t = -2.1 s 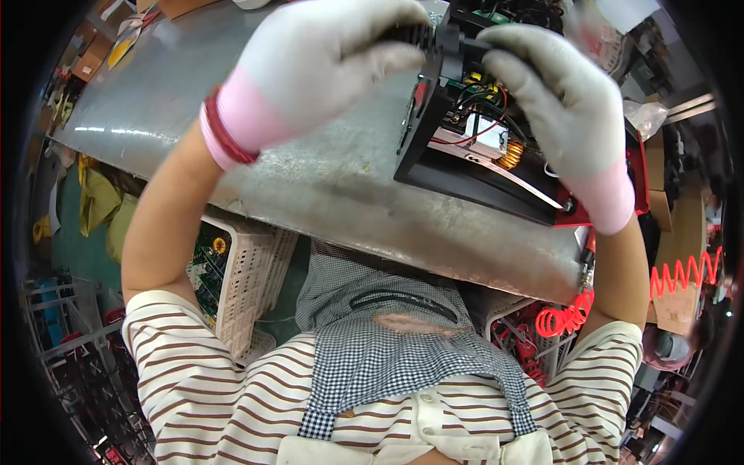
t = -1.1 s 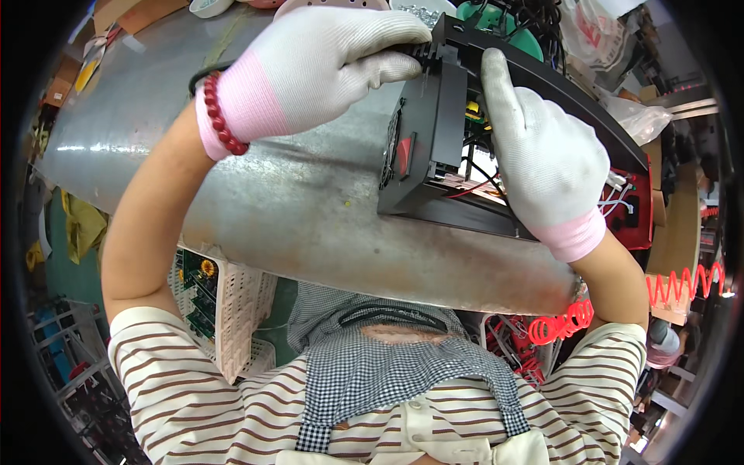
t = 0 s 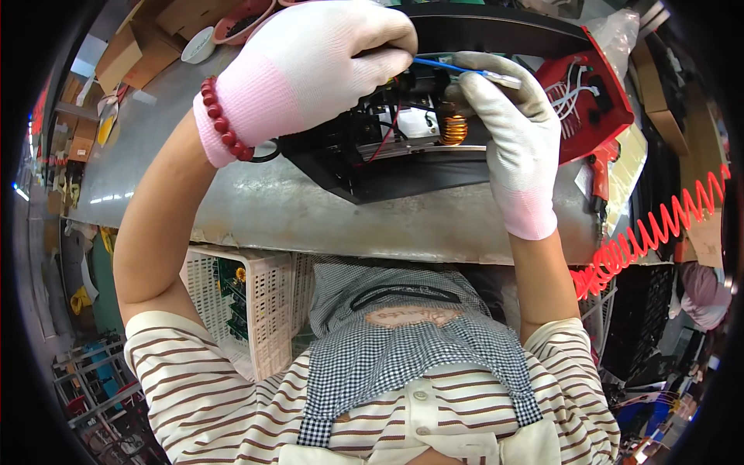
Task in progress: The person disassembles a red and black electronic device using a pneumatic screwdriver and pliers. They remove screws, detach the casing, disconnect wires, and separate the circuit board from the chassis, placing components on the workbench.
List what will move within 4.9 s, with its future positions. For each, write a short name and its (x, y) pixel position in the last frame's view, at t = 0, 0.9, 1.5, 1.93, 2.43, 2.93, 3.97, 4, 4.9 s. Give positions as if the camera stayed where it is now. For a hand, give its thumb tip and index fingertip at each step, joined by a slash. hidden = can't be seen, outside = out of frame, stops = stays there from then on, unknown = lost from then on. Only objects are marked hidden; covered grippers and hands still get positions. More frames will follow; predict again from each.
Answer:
red and black electronic device: (448, 110) (448, 110) (448, 110) (448, 110) (371, 138) (367, 137) (430, 100) (427, 101) (419, 114)
left hand: (390, 59)/(399, 49) (405, 44)/(410, 24) (316, 120)/(322, 119) (227, 45)/(323, 51) (163, 116)/(251, 47) (156, 113)/(259, 46) (242, 83)/(317, 64) (245, 81)/(317, 63) (387, 185)/(378, 158)
right hand: (468, 84)/(461, 64) (409, 102)/(379, 79) (360, 126)/(339, 108) (385, 141)/(393, 136) (384, 149)/(384, 140) (374, 151)/(376, 140) (474, 78)/(472, 49) (474, 77)/(472, 52) outside

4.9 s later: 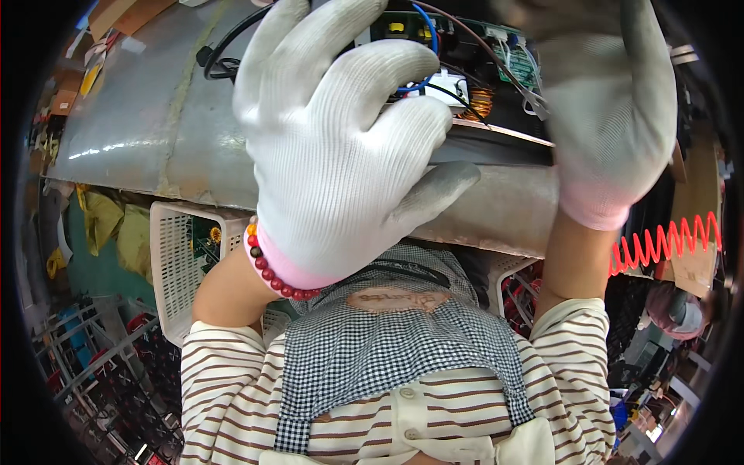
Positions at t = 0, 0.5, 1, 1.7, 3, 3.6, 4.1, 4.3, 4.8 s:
red and black electronic device: (471, 81) (471, 81) (471, 81) (451, 67) (482, 83) (115, 153) (120, 116) stops
left hand: (413, 155)/(417, 121) (398, 128)/(414, 100) outside (290, 2)/outside (317, 3)/(362, 26) (82, 211)/(84, 201) (82, 181)/(92, 172) (90, 233)/(101, 221) (145, 162)/(136, 176)

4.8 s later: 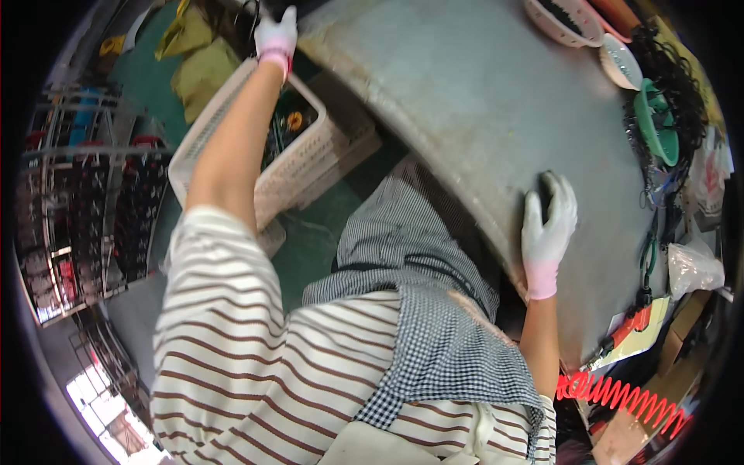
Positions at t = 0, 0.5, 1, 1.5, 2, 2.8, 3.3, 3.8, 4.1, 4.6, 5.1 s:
green circuit board with heatsink: hidden (286, 110) (286, 110) (262, 121) (268, 109) (599, 174) (571, 204) (535, 96) (568, 139) (592, 148) (587, 155)
left hand: (300, 7)/(274, 12) (270, 139)/(257, 146) (291, 113)/(271, 94) (249, 120)/(239, 122) (229, 159)/(194, 121) (577, 103)/(573, 66) (539, 278)/(592, 211) (486, 67)/(495, 83) (533, 116)/(527, 111) (563, 128)/(573, 125) (577, 136)/(589, 123)
right hand: (535, 197)/(548, 178) (493, 175)/(506, 139) (404, 138)/(396, 82) (407, 136)/(397, 85) (412, 75)/(395, 76) (609, 262)/(585, 222) (483, 261)/(482, 228) (616, 184)/(614, 168) (631, 139)/(632, 138) (660, 162)/(663, 151) (611, 189)/(607, 172)

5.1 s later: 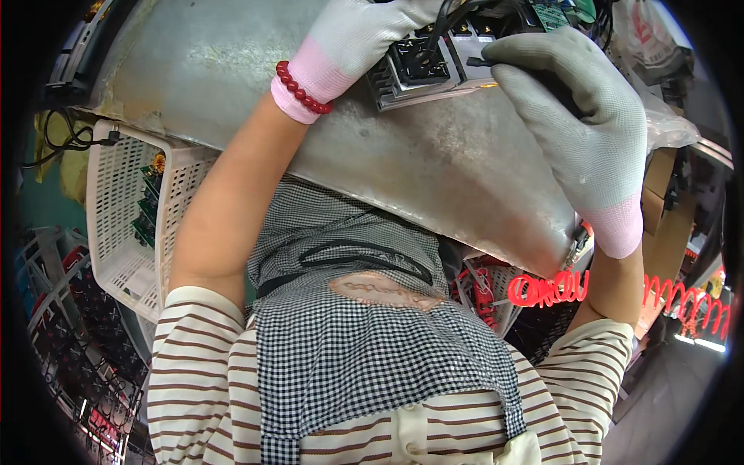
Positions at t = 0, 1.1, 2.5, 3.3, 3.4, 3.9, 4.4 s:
green circuit board with heatsink: (459, 41) (474, 35) (435, 15) (445, 33) (439, 42) (446, 47) (444, 48)
left hand: (430, 22)/outside (439, 18)/(448, 0) outside (446, 4)/outside (443, 5)/outside (460, 16)/outside (462, 18)/(485, 2)
right hand: (510, 78)/(493, 54) (465, 76)/(450, 54) (540, 14)/(543, 4) (600, 65)/(572, 24) (537, 37)/(496, 4) (451, 9)/(463, 17) (459, 16)/(459, 14)

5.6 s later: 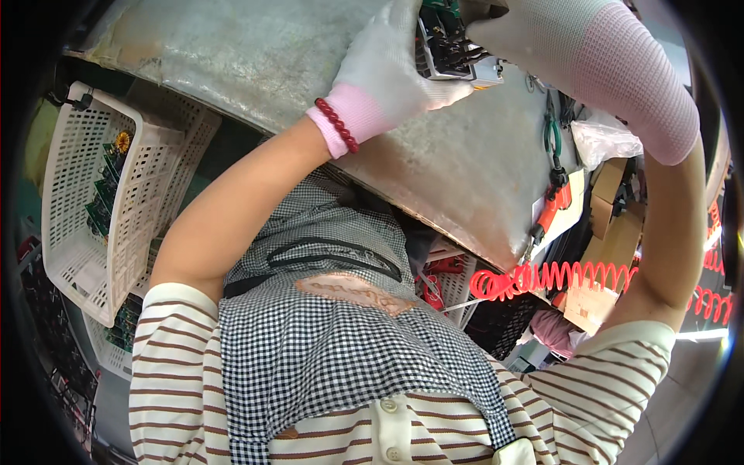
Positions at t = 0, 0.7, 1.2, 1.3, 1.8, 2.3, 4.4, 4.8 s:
green circuit board with heatsink: (453, 44) (453, 52) (451, 52) (451, 52) (443, 58) (456, 53) (544, 117) (554, 146)
left hand: (484, 89)/outside (461, 86)/outside (456, 90)/outside (454, 87)/outside (454, 88)/(435, 5) (470, 91)/(444, 3) (488, 1)/(492, 10) (429, 19)/(440, 38)
right hand: (507, 36)/(501, 43) (495, 64)/(467, 27) (520, 37)/outside (520, 47)/outside (509, 81)/(496, 16) (577, 64)/(561, 44) (469, 157)/(520, 157) (451, 156)/(471, 144)

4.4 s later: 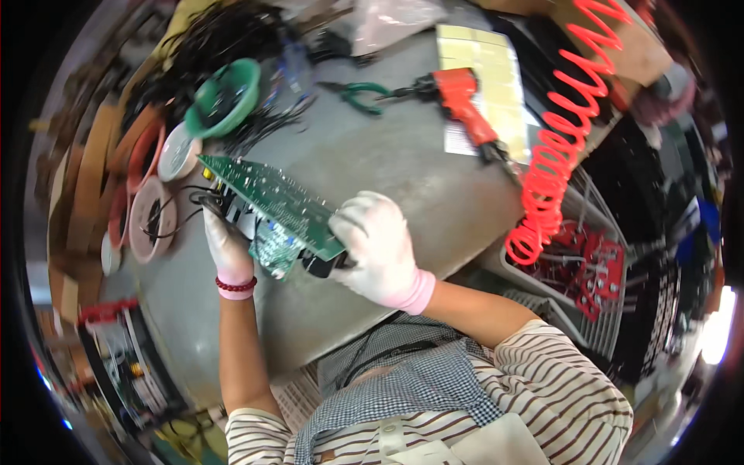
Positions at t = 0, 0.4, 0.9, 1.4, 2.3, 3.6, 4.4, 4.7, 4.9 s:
green circuit board with heatsink: (273, 212) (269, 244) (295, 234) (313, 230) stops
long black metal panel: hidden hidden (533, 77) (532, 38) (259, 282) (287, 338) (294, 331) (294, 351) (293, 365)
green-handled pliers: (358, 94) (358, 94) (358, 94) (358, 94) (358, 94) (374, 322) (363, 314) (365, 346) (358, 375)
left hand: (202, 205)/(217, 179) (214, 288)/(232, 262) (246, 256)/(260, 239) (245, 273)/(196, 247) (207, 258)/(228, 257) (229, 327)/(220, 291) (232, 314)/(225, 284) (228, 312)/(266, 288) (237, 310)/(263, 343)
right hand: (324, 272)/(328, 225) (312, 297)/(302, 281) (537, 61)/(551, 64) (538, 13)/(528, 12) (363, 97)/(374, 74) (393, 348)/(368, 300) (382, 336)/(376, 309) (372, 393)/(360, 383) (364, 428)/(369, 424)

